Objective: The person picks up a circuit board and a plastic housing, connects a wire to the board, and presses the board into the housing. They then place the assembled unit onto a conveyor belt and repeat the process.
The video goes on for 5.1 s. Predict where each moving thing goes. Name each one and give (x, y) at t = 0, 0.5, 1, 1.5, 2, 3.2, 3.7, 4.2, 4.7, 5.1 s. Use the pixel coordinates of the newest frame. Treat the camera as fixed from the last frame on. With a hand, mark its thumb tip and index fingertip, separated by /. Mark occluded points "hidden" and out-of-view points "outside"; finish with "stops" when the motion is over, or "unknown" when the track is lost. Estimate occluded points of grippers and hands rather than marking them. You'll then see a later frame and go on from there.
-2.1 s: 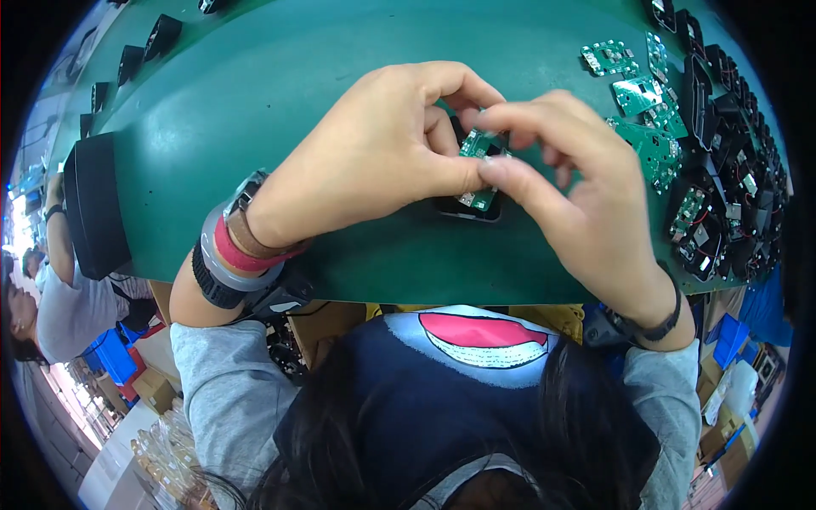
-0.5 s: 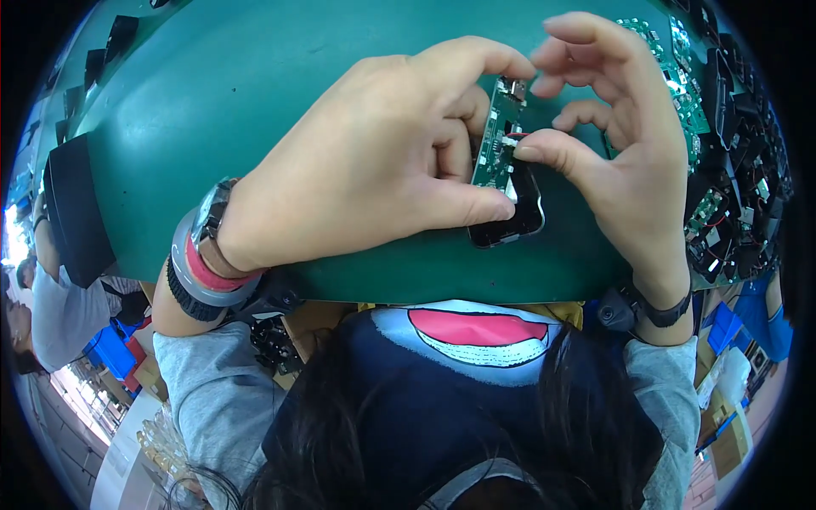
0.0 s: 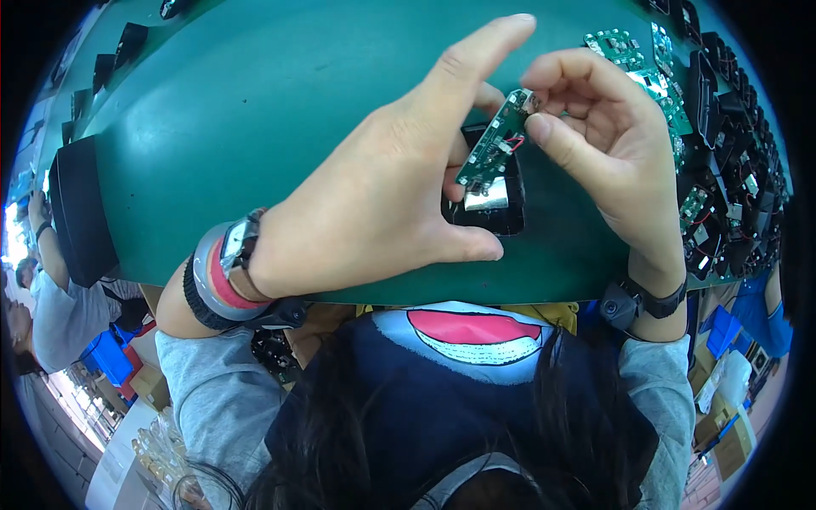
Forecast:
green circuit board: (496, 140) (511, 150) (511, 169) (509, 171) (516, 171) (515, 162) (520, 161) (509, 169) (509, 174) outside
black plastic housing: (487, 185) (501, 177) (512, 173) (505, 173) (502, 174) (503, 168) (506, 167) (508, 170) (504, 174) outside
left hand: (483, 242)/(536, 29) (511, 233)/(531, 56) (485, 231)/(493, 169) (498, 231)/(523, 78) (498, 230)/(511, 49) (498, 224)/(513, 81) (504, 225)/(500, 57) (495, 227)/(498, 167) (472, 223)/(495, 173) outside
right hand: (531, 122)/(526, 68) (531, 110)/(512, 82) (543, 132)/(527, 104) (546, 144)/(524, 103) (536, 196)/(536, 104) (525, 149)/(524, 105) (536, 115)/(529, 103) (557, 143)/(553, 117) (546, 195)/(544, 180) (598, 91)/(590, 86)

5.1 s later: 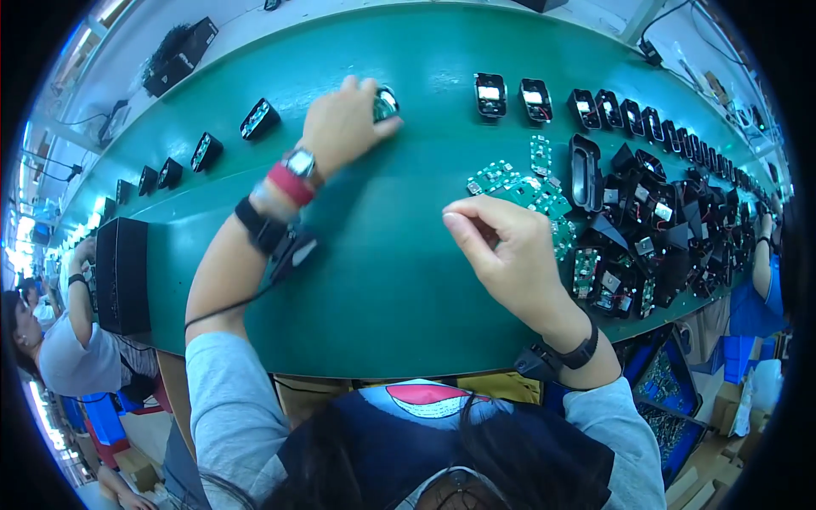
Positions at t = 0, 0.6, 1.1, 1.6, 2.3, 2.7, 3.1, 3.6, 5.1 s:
green circuit board: (384, 105) (356, 106) (356, 106) (356, 106) (356, 106) hidden hidden hidden hidden
black plastic housing: (385, 106) (359, 109) (359, 109) (359, 109) (359, 109) hidden hidden hidden hidden
green circuit board: (492, 177) (500, 176) (492, 70) (484, 87) (398, 209) (404, 218) (417, 218) (438, 252) (427, 262)
black plastic housing: (490, 96) (490, 96) (491, 100) (479, 113) (433, 251) (433, 251) (433, 251) (433, 251) (426, 261)
left hand: (399, 132)/(375, 99) (492, 189)/(490, 161) (500, 86)/(493, 82) (489, 107)/(458, 103) (411, 226)/(407, 243) (414, 225)/(418, 236) (417, 234)/(421, 211) (419, 240)/(416, 220) (432, 231)/(433, 228)
right hand: (455, 221)/(454, 219) (588, 143)/(578, 137) (523, 177)/(518, 174) (472, 195)/(471, 198) (460, 242)/(447, 226) (482, 281)/(460, 267) (463, 296)/(460, 281) (441, 256)/(436, 246) (440, 256)/(436, 236)

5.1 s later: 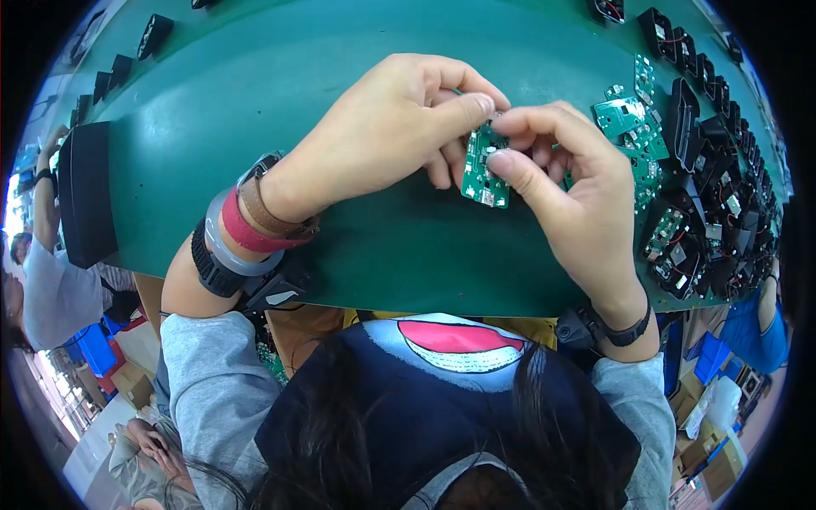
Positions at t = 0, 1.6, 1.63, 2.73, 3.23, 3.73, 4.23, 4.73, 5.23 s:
green circuit board: (487, 166) (499, 140) (498, 141) (509, 152) (496, 131) (513, 150) (532, 170) (520, 179) (517, 175)
black plastic housing: (485, 163) (509, 147) (508, 149) (511, 165) (496, 149) (519, 168) (539, 179) (519, 183) (517, 177)
left hand: (503, 121)/(495, 116) (500, 203)/(502, 92) (500, 206)/(503, 93) (494, 198)/(537, 116) (490, 201)/(489, 43) (529, 202)/(529, 49) (484, 209)/(528, 168) (492, 230)/(518, 173) (479, 221)/(503, 176)
right hand: (505, 159)/(503, 130) (529, 147)/(518, 125) (530, 146)/(520, 125) (531, 159)/(537, 130) (538, 140)/(531, 80) (541, 104)/(522, 95) (530, 127)/(519, 117) (534, 169)/(518, 134) (540, 234)/(541, 215)

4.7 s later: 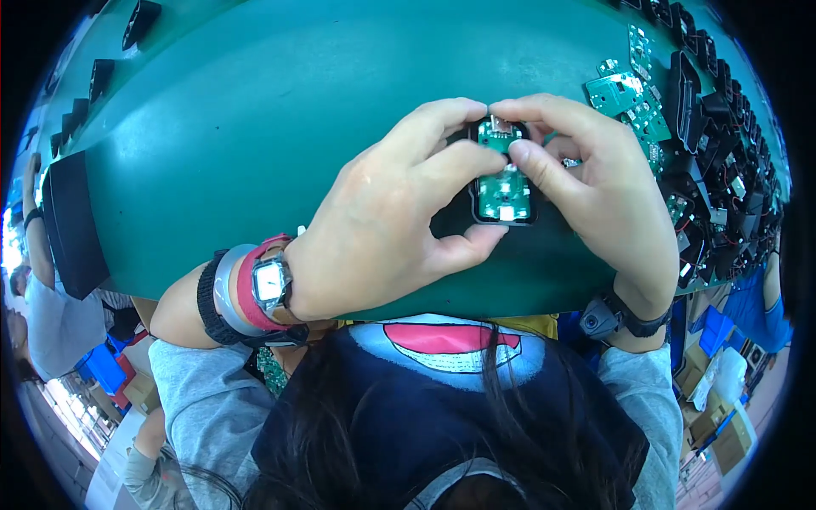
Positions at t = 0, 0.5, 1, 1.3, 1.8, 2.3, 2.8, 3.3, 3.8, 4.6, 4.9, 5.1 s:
green circuit board: (502, 170) (499, 166) outside outside outside stops
black plastic housing: (502, 173) (501, 167) outside outside outside stops
black plastic housing: hidden hidden outside outside outside (156, 320) hidden hidden hidden hidden hidden hidden
black plastic housing: hidden hidden outside outside outside outside outside outside outside (499, 126) (490, 136) (490, 136)
green circuit board: hidden hidden hidden hidden hidden hidden hidden (637, 92) (637, 92) (613, 83) (640, 90) (589, 51)
left hand: (476, 225)/(501, 162) (462, 216)/(484, 167) outside unknown
right hand: (520, 154)/(500, 115) (530, 228)/(530, 207) (617, 93)/(611, 90) (564, 99)/(561, 93) (541, 83)/(540, 72) (557, 88)/(538, 72) (519, 117)/(512, 102) (573, 360)/(614, 351) (531, 268)/(565, 262) (598, 104)/(622, 57) (606, 114)/(619, 67) (551, 107)/(566, 22)

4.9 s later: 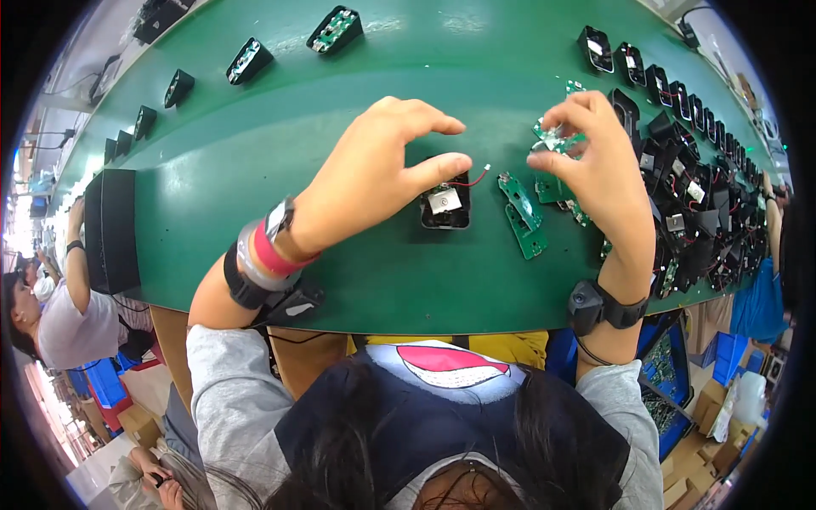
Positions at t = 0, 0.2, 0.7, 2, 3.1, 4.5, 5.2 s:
green circuit board: (556, 138) (486, 122) (443, 159) (432, 174) (441, 166) (445, 170) (446, 173)
left hand: (454, 164)/(449, 125) (452, 119)/(462, 87) (438, 146)/(446, 134) (440, 165)/(434, 159) (454, 222)/(455, 138) (450, 220)/(462, 140) (448, 232)/(467, 131)
right hand: (539, 166)/(546, 124) (480, 168)/(481, 104) (468, 177)/(475, 138) (471, 183)/(465, 173) (476, 176)/(472, 169) (482, 182)/(484, 144) (477, 165)/(474, 125)

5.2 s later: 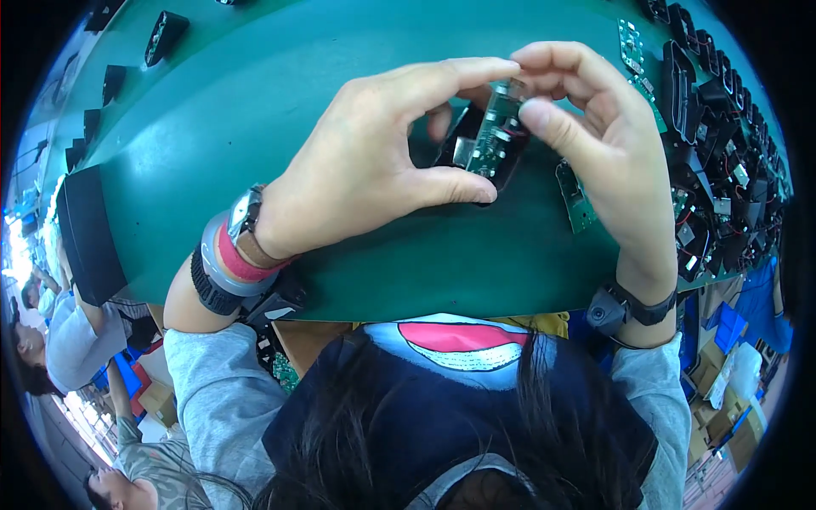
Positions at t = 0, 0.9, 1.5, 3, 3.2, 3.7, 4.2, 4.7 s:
black plastic housing: (482, 150) (491, 145) (497, 149) outside outside outside stops
green circuit board: (497, 130) (491, 142) (494, 146) outside outside outside stops
black plastic housing: hidden hidden hidden outside outside outside (167, 327) (209, 310)
left hand: (483, 202)/(512, 64) (496, 202)/(493, 58) (470, 199)/(485, 145) outside unknown
right hand: (525, 113)/(518, 56) (505, 104)/(499, 87) (545, 195)/(534, 161) (511, 119)/(518, 87) (496, 121)/(506, 102) (509, 108)/(507, 94) (509, 104)/(499, 87) (480, 129)/(476, 113)

